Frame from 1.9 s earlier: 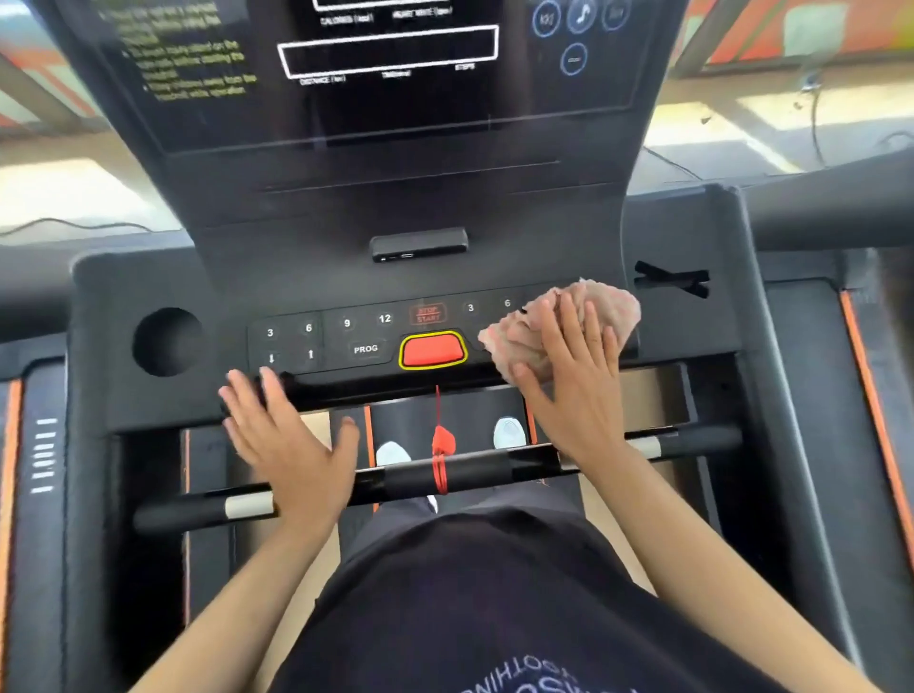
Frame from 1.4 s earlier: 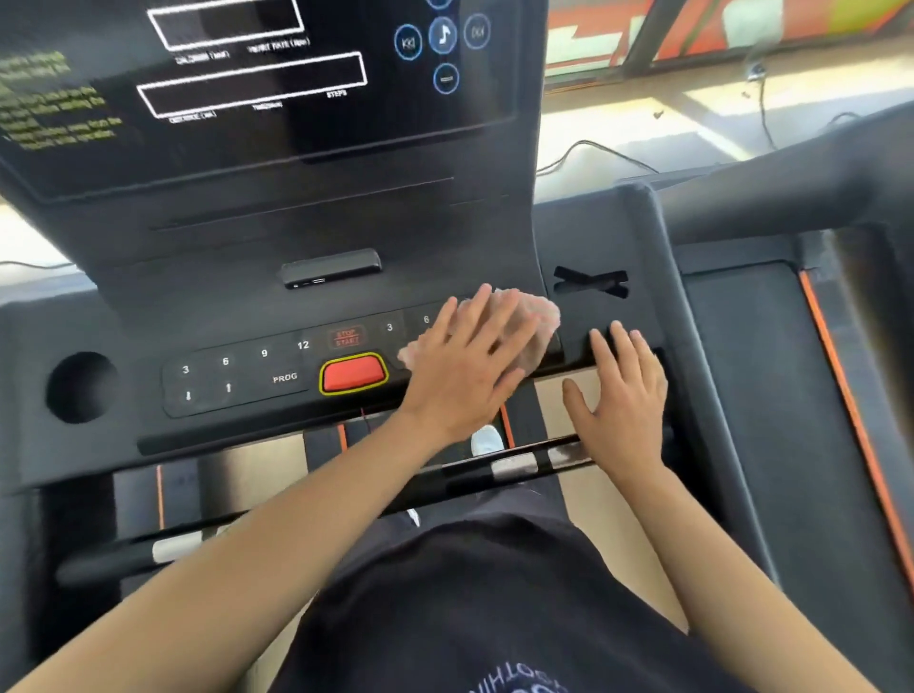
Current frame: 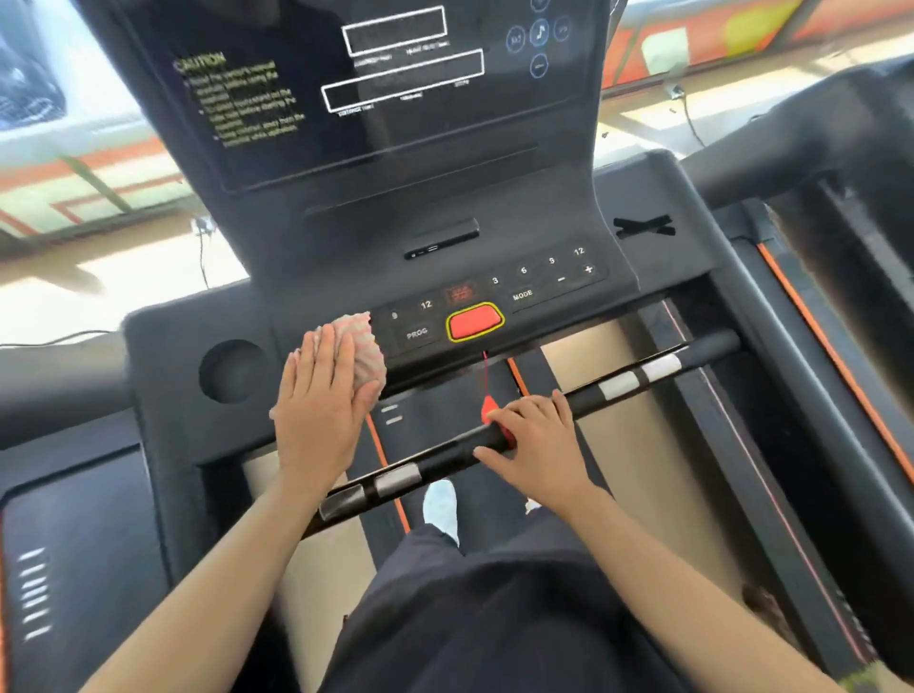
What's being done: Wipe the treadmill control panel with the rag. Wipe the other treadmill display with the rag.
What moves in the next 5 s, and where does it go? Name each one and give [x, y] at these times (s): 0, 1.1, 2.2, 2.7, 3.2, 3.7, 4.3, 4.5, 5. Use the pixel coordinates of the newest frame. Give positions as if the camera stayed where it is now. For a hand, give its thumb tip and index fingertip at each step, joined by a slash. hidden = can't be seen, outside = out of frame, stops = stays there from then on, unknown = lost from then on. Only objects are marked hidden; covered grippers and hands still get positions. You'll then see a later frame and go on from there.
pink rag: [337, 361] outside outside outside outside outside outside outside outside
left hand: [364, 375]/[334, 335] outside outside outside outside outside outside outside outside
right hand: [479, 452]/[492, 425] outside outside outside outside outside outside outside outside

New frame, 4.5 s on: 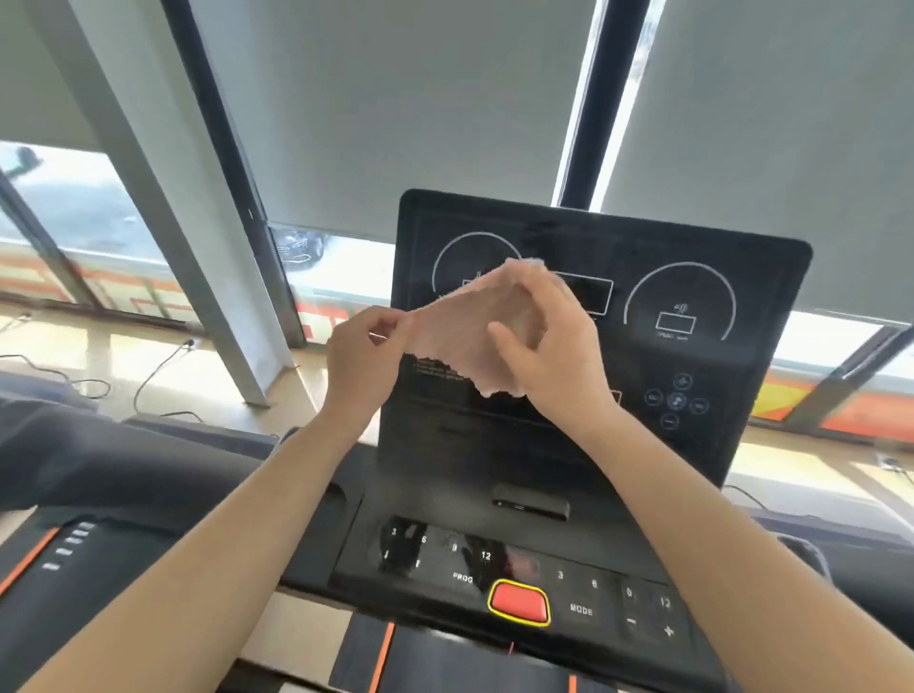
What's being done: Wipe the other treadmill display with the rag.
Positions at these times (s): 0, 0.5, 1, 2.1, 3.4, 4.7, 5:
pink rag: [478, 326] [457, 222] [521, 242] [487, 382] [590, 423] [655, 316] [624, 442]
left hand: [409, 316]/[411, 320] [401, 280]/[397, 300] [405, 305]/[394, 289] [401, 343]/[395, 300] [464, 476]/[444, 427] [552, 503]/[554, 460] [538, 513]/[549, 475]
right hand: [496, 329]/[505, 268] [397, 261]/[397, 208] [459, 279]/[467, 215] [446, 420]/[437, 370] [546, 436]/[560, 391] [592, 339]/[607, 284] [576, 458]/[577, 414]

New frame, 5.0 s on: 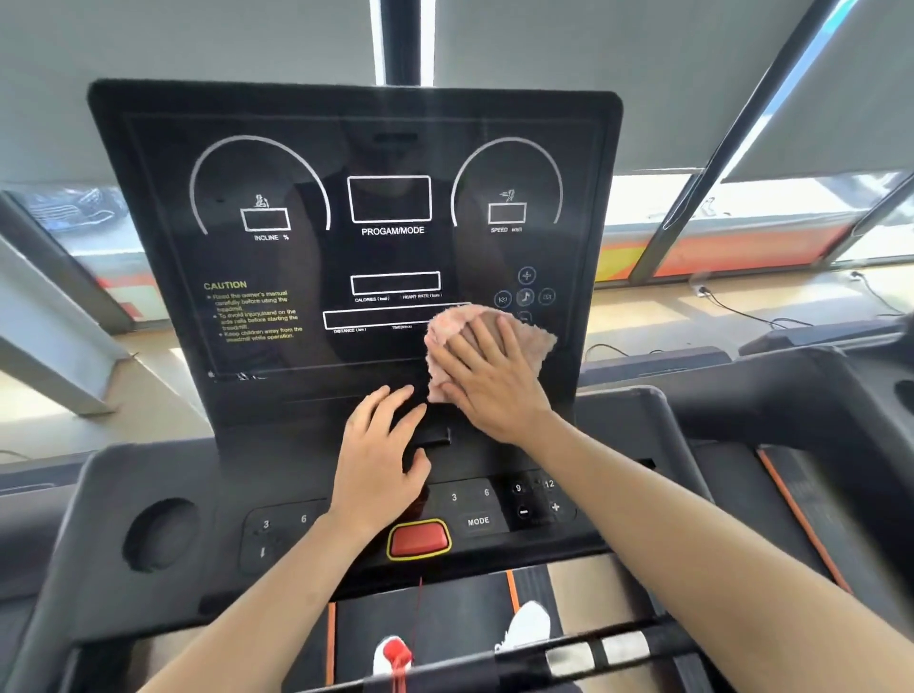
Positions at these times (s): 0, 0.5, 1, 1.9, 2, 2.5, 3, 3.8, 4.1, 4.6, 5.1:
pink rag: [486, 351] [531, 404] [518, 427] [318, 442] [287, 450] [249, 472] [242, 514] [440, 497] [525, 477] [559, 500] [531, 488]
left hand: [416, 451]/[420, 408] [417, 465]/[425, 425] [354, 496]/[342, 456] [248, 549]/[208, 495] [223, 556]/[187, 509] [270, 504]/[278, 461] [270, 553]/[268, 495] [510, 548]/[470, 475] [578, 542]/[556, 467] [561, 573]/[585, 520] [332, 583]/[309, 538]
right hand: [443, 382]/[433, 336] [531, 425]/[517, 386] [497, 457]/[478, 417] [291, 492]/[255, 453] [263, 500]/[221, 466] [358, 510]/[353, 484] [460, 546]/[484, 498] [552, 586]/[552, 538] [609, 608]/[609, 563] [609, 548]/[608, 510] [523, 514]/[526, 470]

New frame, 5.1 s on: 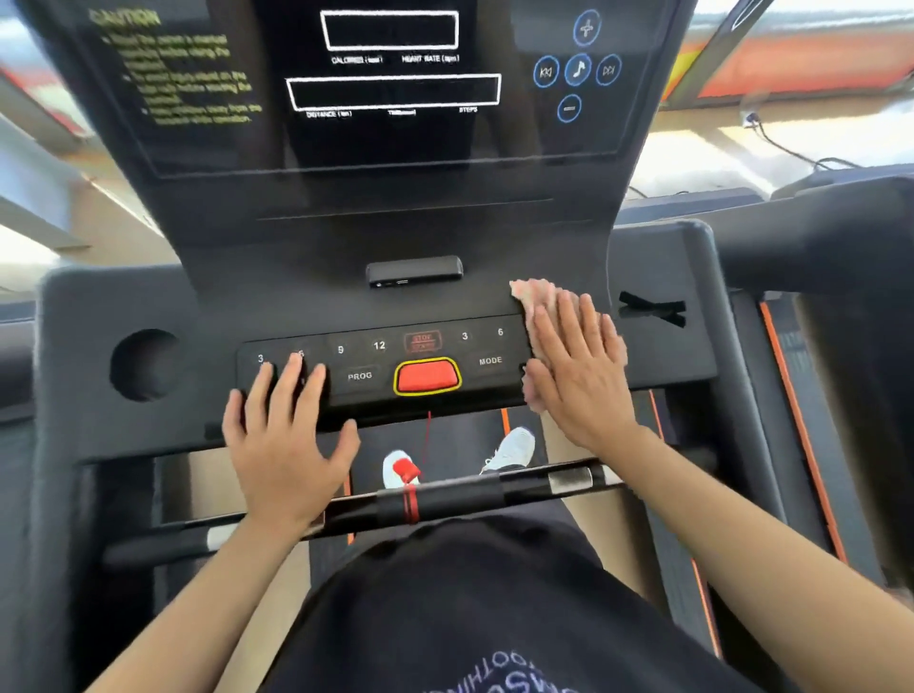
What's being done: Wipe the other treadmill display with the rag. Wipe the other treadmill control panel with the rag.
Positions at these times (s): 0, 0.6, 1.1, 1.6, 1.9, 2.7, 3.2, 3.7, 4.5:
pink rag: [550, 329] [324, 358] [333, 509] outside outside outside outside outside outside
left hand: [339, 415]/[310, 372] [245, 444]/[233, 414] [268, 500]/[271, 474] outside outside outside outside outside outside
right hand: [539, 354]/[545, 310] [306, 399]/[300, 346] [326, 502]/[324, 490] outside outside outside outside outside outside

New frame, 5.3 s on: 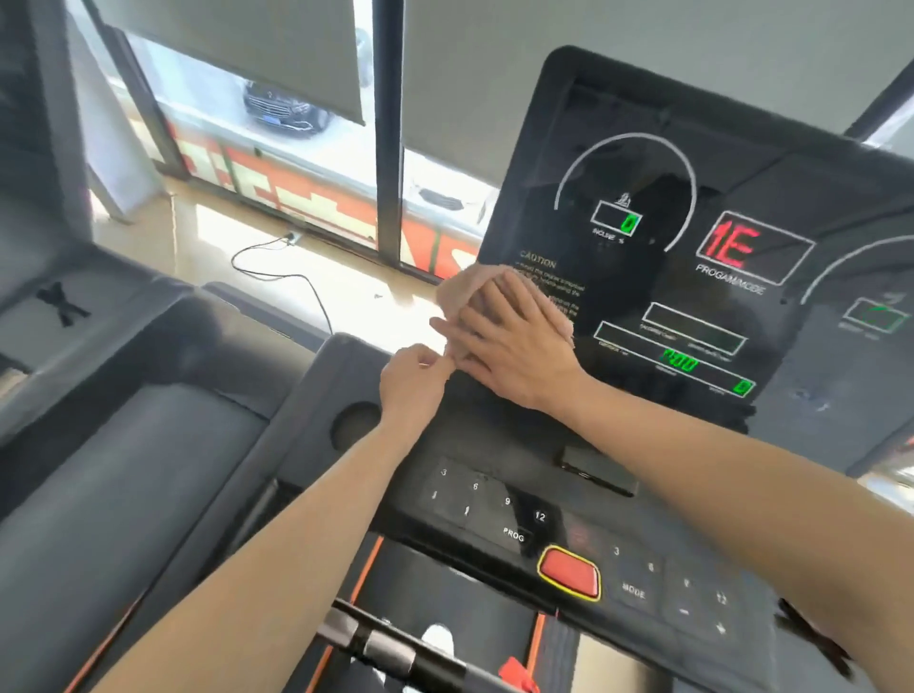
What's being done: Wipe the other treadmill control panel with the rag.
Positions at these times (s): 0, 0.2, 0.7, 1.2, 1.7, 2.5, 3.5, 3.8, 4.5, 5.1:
pink rag: [500, 309] [496, 309] [591, 134] [568, 271] [613, 266] [630, 355] [739, 401] [791, 377] [892, 391] [757, 497]
left hand: [452, 353]/[446, 372] [450, 357]/[445, 349] [445, 361]/[450, 339] [450, 360]/[454, 342] [511, 376]/[450, 325] [530, 388]/[451, 331] [589, 448]/[585, 409] [591, 453]/[582, 411] [626, 476]/[621, 429] [622, 486]/[624, 430]
right hand: [469, 354]/[445, 314] [466, 358]/[444, 319] [522, 186]/[515, 108] [512, 307]/[515, 248] [562, 307]/[563, 250] [577, 379]/[579, 326] [667, 411]/[705, 363] [709, 385]/[760, 330] [811, 393]/[875, 339] [709, 506]/[716, 458]

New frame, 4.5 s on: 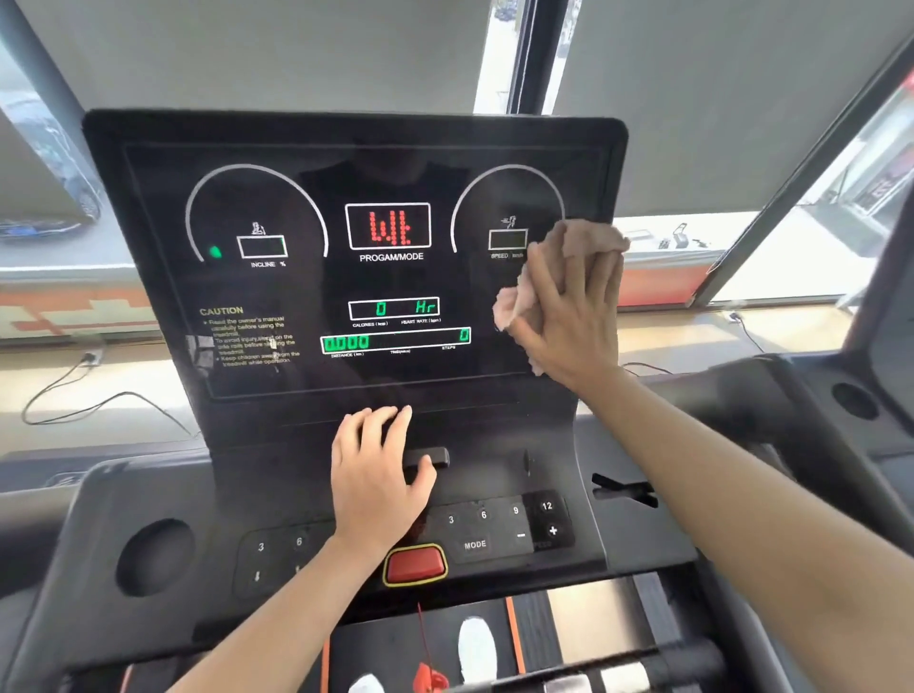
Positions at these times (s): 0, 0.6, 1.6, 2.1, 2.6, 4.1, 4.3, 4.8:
pink rag: [563, 286] [532, 411] [283, 438] [268, 482] [317, 483] [559, 477] [568, 503] [493, 522]
left hand: [418, 456]/[401, 416] [421, 465]/[404, 415] [235, 557]/[205, 521] [274, 515]/[295, 475] [359, 531]/[357, 465] [405, 545]/[404, 504] [409, 556]/[405, 505] [418, 588]/[403, 503]
right hand: [516, 313]/[536, 250] [503, 438]/[492, 396] [278, 468]/[225, 438] [356, 468]/[336, 465] [492, 494]/[508, 456] [551, 502]/[547, 459] [551, 527]/[556, 480] [460, 555]/[469, 504]

